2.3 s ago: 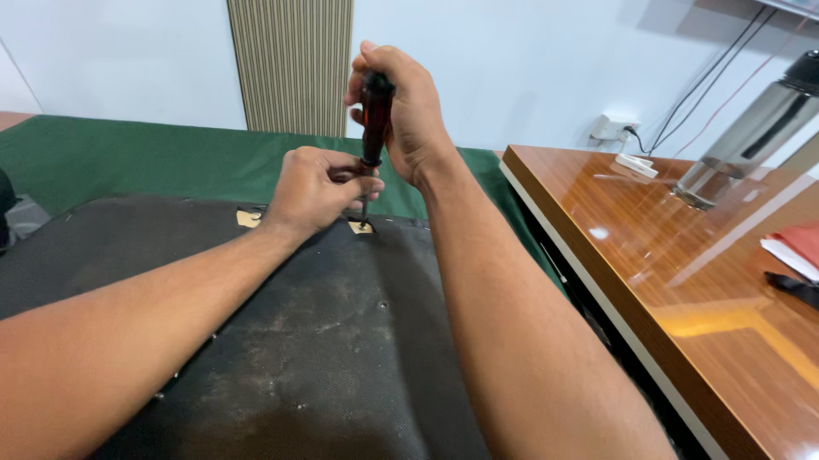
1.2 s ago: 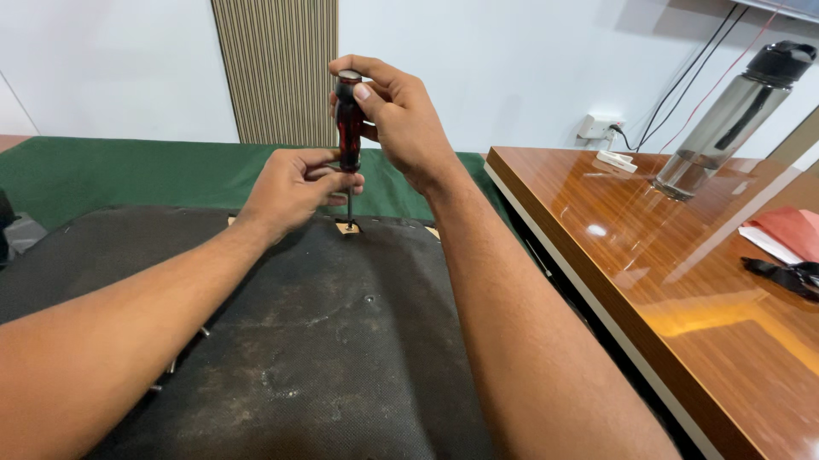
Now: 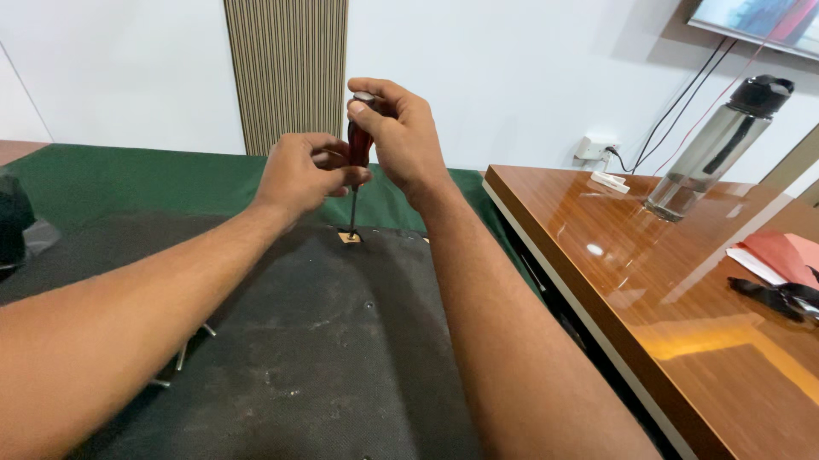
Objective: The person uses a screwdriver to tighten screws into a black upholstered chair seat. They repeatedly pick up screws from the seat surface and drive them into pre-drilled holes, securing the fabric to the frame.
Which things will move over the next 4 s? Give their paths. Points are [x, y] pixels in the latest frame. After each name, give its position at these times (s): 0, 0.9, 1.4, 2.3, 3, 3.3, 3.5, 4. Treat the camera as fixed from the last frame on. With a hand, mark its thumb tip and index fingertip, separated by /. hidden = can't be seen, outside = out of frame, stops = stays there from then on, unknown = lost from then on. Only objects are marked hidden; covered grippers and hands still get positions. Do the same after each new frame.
left hand: [367, 173]/[356, 161] [348, 161]/[357, 138] [353, 168]/[343, 148] [355, 169]/[353, 153] [346, 169]/[357, 155] [356, 176]/[350, 159] [355, 179]/[348, 163] [351, 170]/[352, 155]
right hand: [355, 106]/[350, 85] [360, 104]/[351, 86] [331, 107]/[349, 85] [350, 112]/[351, 89] [351, 104]/[338, 86] [333, 112]/[344, 88] [336, 111]/[347, 87] [348, 109]/[344, 94]

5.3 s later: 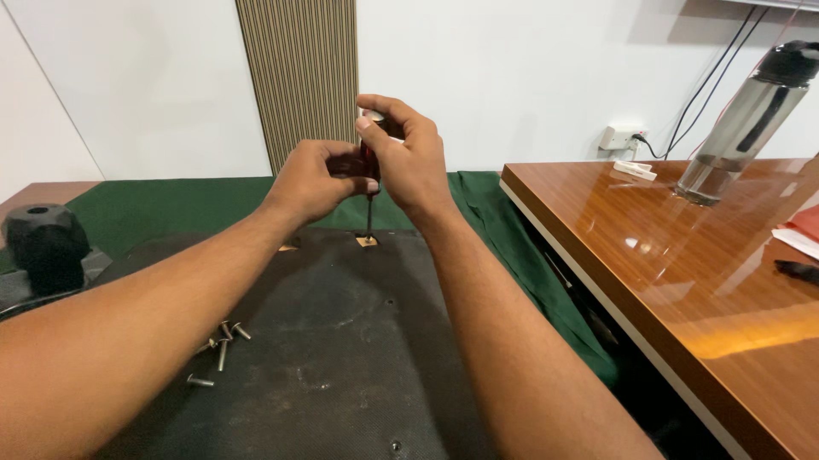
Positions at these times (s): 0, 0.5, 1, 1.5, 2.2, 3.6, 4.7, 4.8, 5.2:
left hand: [376, 187]/[375, 166] [368, 192]/[374, 166] [367, 189]/[352, 172] [369, 186]/[361, 169] [368, 185]/[369, 167] [370, 188]/[378, 166] [374, 188]/[374, 165] [373, 189]/[370, 173] [365, 185]/[379, 160]
right hand: [362, 122]/[360, 103] [364, 130]/[363, 101] [347, 131]/[354, 100] [349, 124]/[354, 97] [362, 120]/[359, 100] [380, 118]/[362, 93] [353, 126]/[364, 93] [350, 127]/[365, 91] [366, 118]/[371, 109]

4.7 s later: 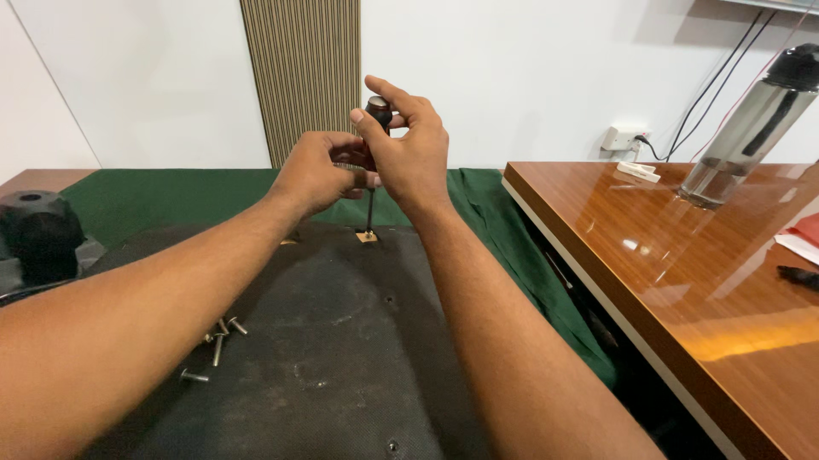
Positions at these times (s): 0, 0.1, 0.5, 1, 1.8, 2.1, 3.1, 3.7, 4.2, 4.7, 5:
left hand: [377, 179]/[377, 156] [377, 181]/[373, 164] [368, 176]/[383, 151] [377, 180]/[365, 163] [373, 180]/[365, 163] [368, 187]/[369, 164] [363, 174]/[373, 159] [373, 175]/[365, 156] [368, 169]/[375, 152] [371, 175]/[362, 156] [365, 167]/[376, 152]
right hand: [358, 114]/[370, 80] [355, 116]/[371, 79] [371, 107]/[376, 98] [351, 116]/[372, 93] [349, 114]/[373, 97] [362, 104]/[376, 86] [370, 109]/[364, 95] [345, 111]/[364, 93] [373, 104]/[364, 86] [345, 109]/[363, 89] [369, 106]/[370, 87]

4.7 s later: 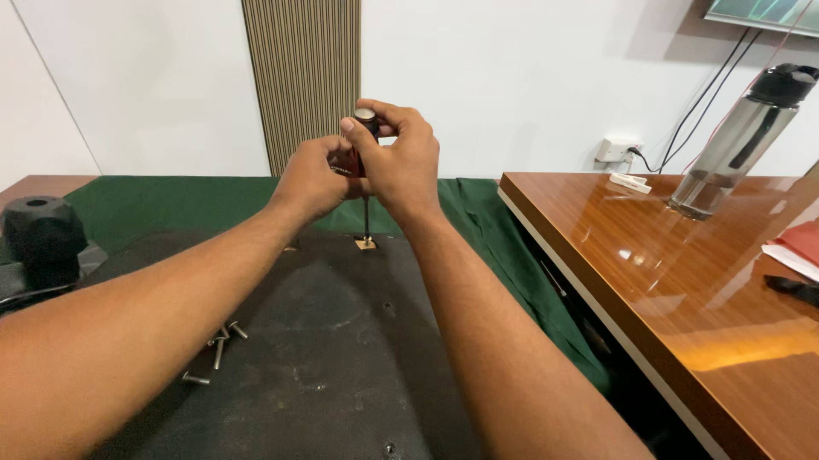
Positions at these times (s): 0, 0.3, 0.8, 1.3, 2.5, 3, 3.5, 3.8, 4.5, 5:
left hand: [371, 186]/[362, 167] [365, 178]/[376, 163] [375, 179]/[365, 158] [367, 176]/[376, 157] [371, 182]/[367, 166] [363, 191]/[374, 164] [369, 192]/[361, 176] [362, 184]/[376, 161] [357, 190]/[366, 171] [365, 186]/[362, 168]
right hand: [346, 122]/[363, 103] [369, 120]/[371, 101] [355, 115]/[367, 95] [380, 116]/[363, 98] [351, 122]/[359, 99] [369, 112]/[354, 89] [342, 124]/[345, 98] [365, 115]/[344, 95] [352, 115]/[342, 94] [336, 122]/[335, 95]

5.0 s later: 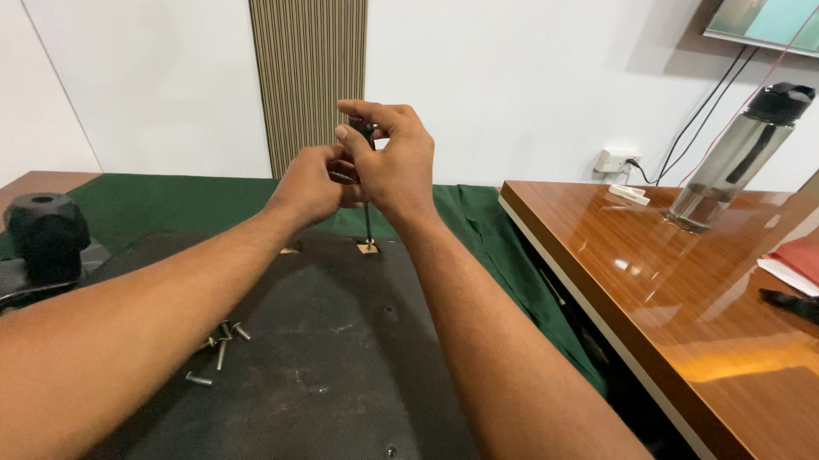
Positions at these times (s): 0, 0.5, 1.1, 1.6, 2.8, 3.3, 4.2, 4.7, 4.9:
left hand: [368, 190]/[365, 172] [361, 194]/[371, 165] [362, 198]/[370, 172] [368, 192]/[367, 174] [359, 195]/[365, 173] [367, 196]/[357, 189] [368, 189]/[368, 175] [359, 184]/[366, 163] [358, 179]/[366, 161]
right hand: [341, 127]/[341, 100] [364, 128]/[346, 103] [361, 129]/[348, 103] [349, 130]/[351, 103] [360, 128]/[345, 97] [339, 127]/[342, 101] [352, 123]/[350, 98] [357, 126]/[356, 103] [344, 129]/[354, 90]

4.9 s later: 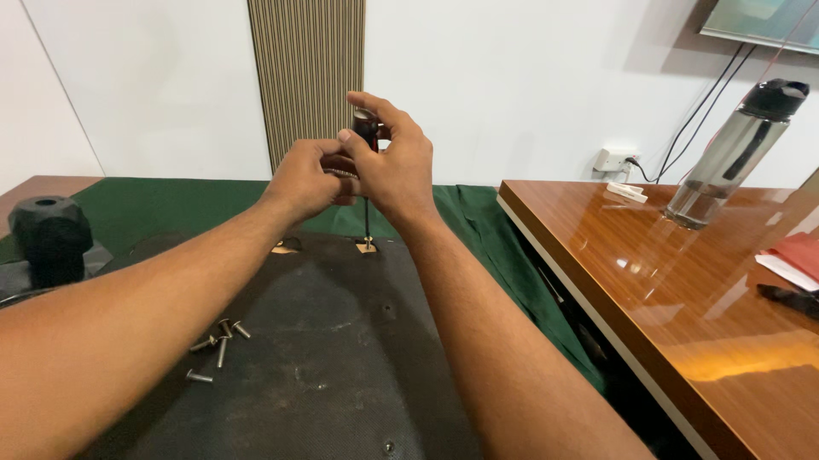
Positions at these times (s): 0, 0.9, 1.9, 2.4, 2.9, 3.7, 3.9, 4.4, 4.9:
red and black handled screwdriver: [366, 171] [291, 179] [283, 179] [270, 176] [270, 176] [272, 180] stops
left hand: [359, 180]/[367, 163] [278, 229]/[293, 215] [286, 211]/[281, 190] [281, 193]/[282, 179] [274, 204]/[283, 181] [279, 213]/[285, 191] [278, 211]/[288, 192] [279, 233]/[287, 218] [280, 243]/[285, 230]
right hand: [345, 131]/[354, 92] [270, 148]/[289, 125] [259, 145]/[259, 108] [259, 140]/[248, 109] [260, 140]/[237, 109] [263, 140]/[243, 112] [276, 145]/[262, 115] [271, 151]/[267, 117] [265, 148]/[261, 120]

